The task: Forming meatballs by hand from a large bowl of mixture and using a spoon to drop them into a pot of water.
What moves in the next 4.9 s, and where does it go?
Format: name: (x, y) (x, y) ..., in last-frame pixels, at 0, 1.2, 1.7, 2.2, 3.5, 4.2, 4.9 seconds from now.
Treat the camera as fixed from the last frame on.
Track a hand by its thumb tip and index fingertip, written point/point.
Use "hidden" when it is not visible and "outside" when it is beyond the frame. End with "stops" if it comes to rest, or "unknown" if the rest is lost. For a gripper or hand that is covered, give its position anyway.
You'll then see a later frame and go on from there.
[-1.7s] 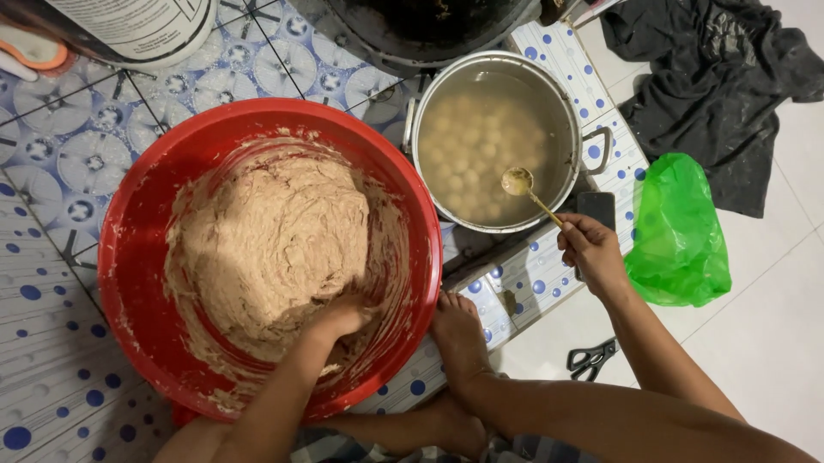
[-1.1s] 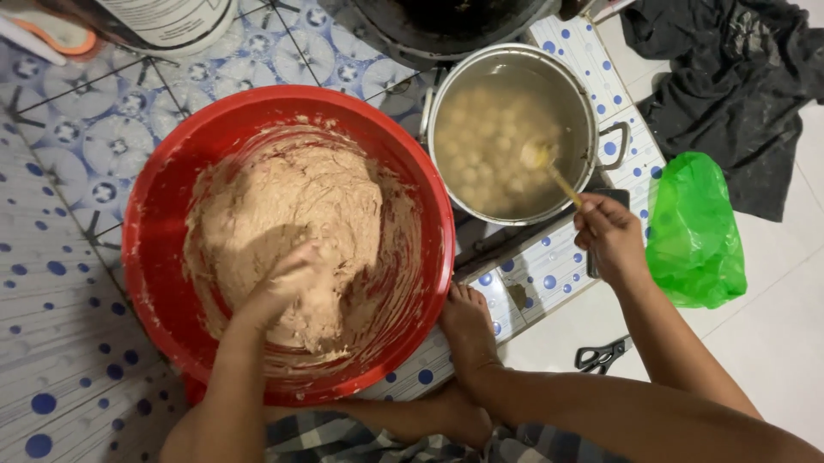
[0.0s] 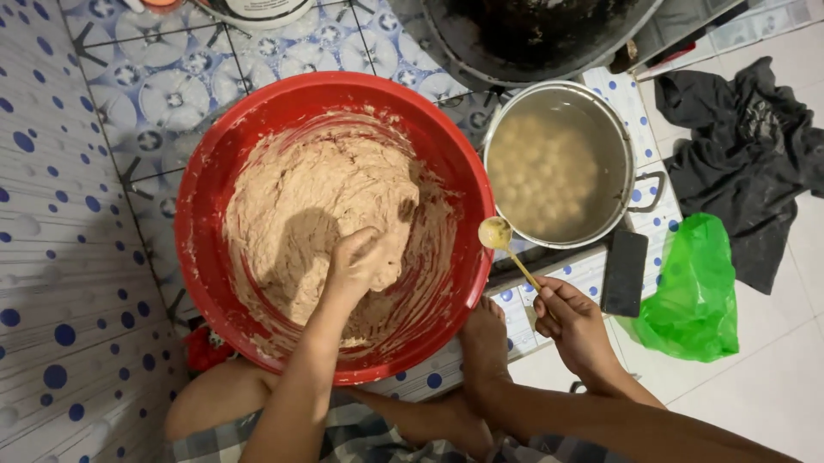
gold spoon: (510, 252) (501, 253) (501, 254) (499, 255) (425, 246) (437, 264) (617, 172)
raw meatball: hidden (365, 252) (366, 246) hidden (381, 259) (411, 261) hidden
left hand: (391, 250)/(386, 249) (392, 257)/(373, 248) (393, 253)/(382, 240) (359, 236)/(378, 249) (411, 266)/(398, 261) (412, 267)/(405, 245) (385, 282)/(392, 263)
right hand: (547, 292)/(533, 278) (541, 289)/(528, 277) (540, 290)/(527, 277) (538, 290)/(525, 279) (487, 281)/(465, 261) (491, 282)/(479, 279) (635, 209)/(628, 196)

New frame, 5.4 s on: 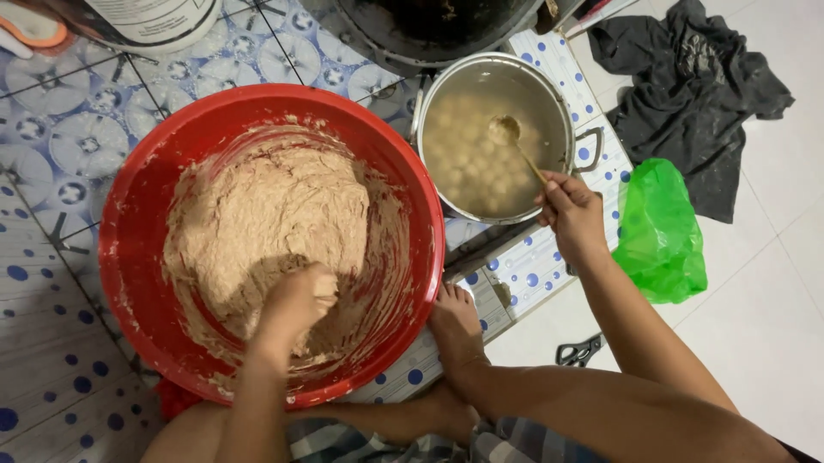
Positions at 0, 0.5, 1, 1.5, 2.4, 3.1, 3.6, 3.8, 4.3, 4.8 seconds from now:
gold spoon: (520, 148) (448, 211) (433, 245) (433, 243) (431, 244) (429, 244) (426, 235) (416, 217) (344, 250) (360, 262)
raw meatball: hidden hidden (256, 261) (267, 262) (288, 263) hidden hidden hidden (316, 269) (342, 263)
left hand: (328, 304)/(331, 278) (138, 300)/(236, 258) (302, 252)/(275, 253) (299, 245)/(292, 261) (321, 264)/(304, 252) (320, 261)/(314, 243) (337, 266)/(322, 273) (333, 260)/(324, 256) (353, 268)/(337, 269) (362, 270)/(349, 273)
right hand: (552, 183)/(541, 173) (495, 238)/(483, 228) (479, 267)/(466, 257) (478, 265)/(464, 256) (475, 265)/(462, 256) (474, 264)/(461, 255) (473, 256)/(459, 246) (467, 243)/(453, 231) (416, 277)/(392, 261) (414, 277)/(400, 277)

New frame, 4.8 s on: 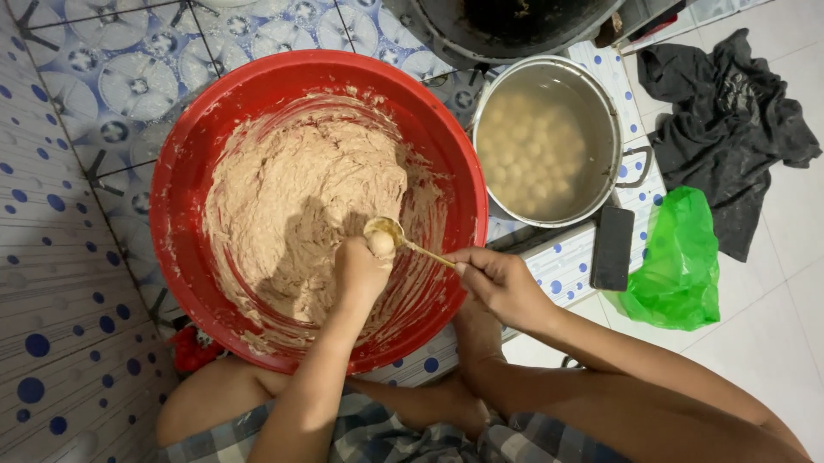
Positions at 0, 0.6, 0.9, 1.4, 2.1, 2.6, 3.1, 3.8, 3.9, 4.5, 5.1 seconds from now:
gold spoon: (408, 243) (551, 193) (606, 167) (589, 167) (529, 93) (368, 244) (428, 167) (434, 198) (432, 199) (428, 202) (426, 206)
raw meatball: (381, 243) (533, 177) hidden hidden hidden hidden hidden hidden hidden hidden hidden
raw meatball: hidden hidden hidden hidden hidden hidden (342, 214) (338, 231) (337, 232) (330, 241) (330, 242)
left hand: (393, 254)/(379, 255) (364, 262)/(364, 257) (371, 254)/(365, 253) (361, 270)/(366, 272) (387, 258)/(382, 262) (357, 260)/(345, 249) (365, 227)/(363, 213) (366, 219)/(345, 229) (336, 203)/(322, 212) (365, 245)/(351, 248) (360, 245)/(349, 247)
right hand: (461, 266)/(446, 264) (576, 225)/(568, 214) (622, 204)/(616, 190) (610, 202)/(603, 190) (533, 148)/(538, 126) (448, 260)/(413, 249) (503, 211)/(476, 185) (495, 238)/(469, 222) (493, 238)/(468, 223) (487, 241)/(462, 226) (487, 243)/(464, 224)

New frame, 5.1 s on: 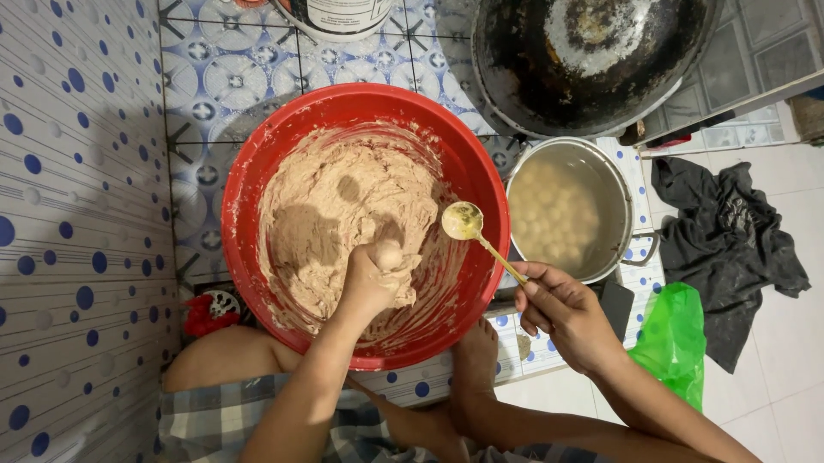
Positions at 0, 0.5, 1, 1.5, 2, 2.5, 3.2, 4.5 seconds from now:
gold spoon: (485, 243) (471, 249) (437, 259) (444, 279) (554, 254) (566, 229) (454, 296) (467, 302)
raw meatball: (388, 256) (396, 256) (399, 263) (413, 271) (537, 235) hidden hidden hidden
left hand: (412, 265)/(402, 265) (431, 267)/(413, 256) (429, 267)/(417, 266) (408, 281)/(404, 268) (398, 265)/(395, 266) (400, 263)/(389, 269) (452, 276)/(442, 262) (426, 267)/(418, 256)
right hand: (531, 286)/(513, 265) (517, 293)/(502, 273) (488, 297)/(472, 278) (488, 298)/(477, 293) (574, 284)/(566, 275) (581, 264)/(575, 252) (483, 316)/(471, 312) (501, 329)/(488, 323)

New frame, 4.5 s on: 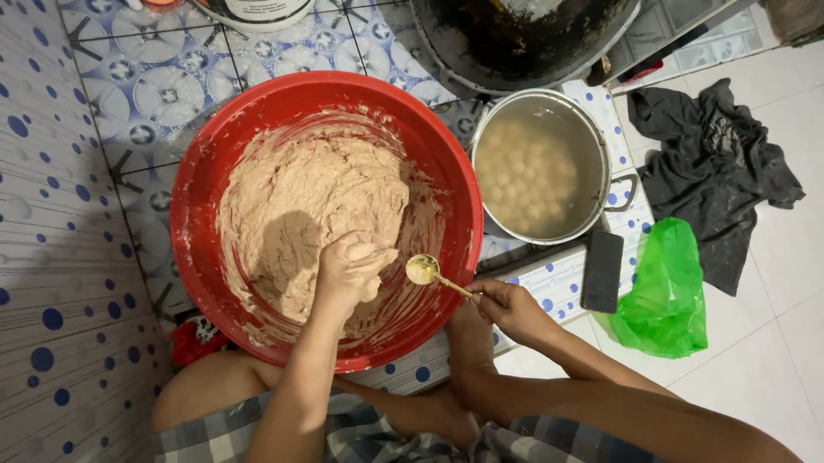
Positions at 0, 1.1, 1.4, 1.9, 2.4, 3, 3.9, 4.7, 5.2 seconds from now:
gold spoon: (440, 279) (441, 278) (440, 278) (441, 239) (391, 245) (405, 267) (527, 226) (435, 293) (446, 294)
raw meatball: (359, 252) (350, 247) (351, 250) (355, 255) (358, 260) (382, 263) hidden hidden hidden
left hand: (389, 252)/(379, 242) (392, 245)/(366, 256) (370, 261)/(369, 239) (367, 242)/(360, 245) (388, 257)/(372, 253) (381, 271)/(375, 267) (385, 260)/(377, 265) (407, 251)/(400, 250) (369, 235)/(361, 243)
right hand: (478, 300)/(465, 296) (477, 296)/(464, 292) (476, 297)/(463, 292) (478, 269)/(465, 261) (442, 271)/(425, 258) (446, 282)/(434, 283) (552, 261)/(543, 249) (478, 306)/(465, 307) (486, 311)/(473, 310)

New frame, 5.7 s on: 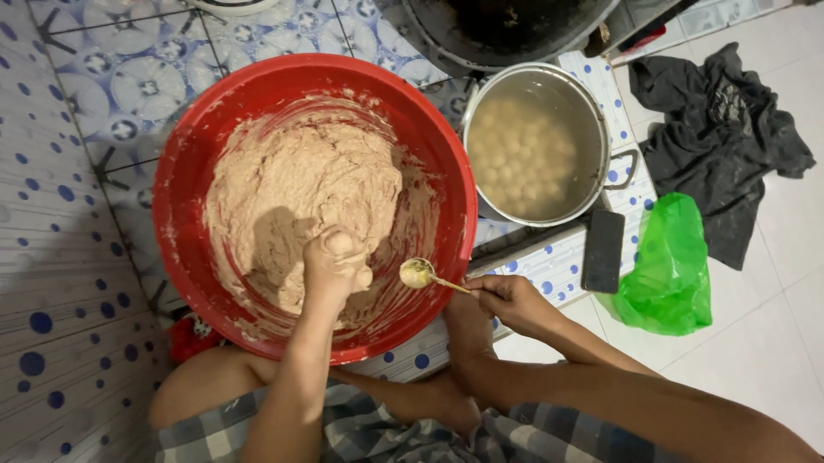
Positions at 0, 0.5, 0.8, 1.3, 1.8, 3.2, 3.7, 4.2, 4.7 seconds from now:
gold spoon: (435, 279) (437, 279) (439, 273) (434, 275) (435, 272) (384, 240) (424, 238) (578, 171) (582, 161)
raw meatball: (339, 243) (338, 246) (338, 248) (343, 245) hidden (352, 245) (398, 230) (563, 160) hidden
left hand: (364, 245)/(349, 235) (366, 231)/(355, 229) (365, 251)/(347, 255) (372, 244)/(355, 242) (362, 236)/(361, 234) (376, 241)/(372, 241) (363, 255)/(366, 234) (360, 248)/(359, 248) (355, 246)/(350, 247)
right hand: (478, 296)/(465, 295) (479, 294)/(465, 295) (482, 288)/(469, 291) (478, 290)/(464, 288) (479, 289)/(465, 288) (437, 268)/(419, 252) (470, 254)/(460, 252) (591, 199)/(587, 190) (592, 192)/(586, 187)

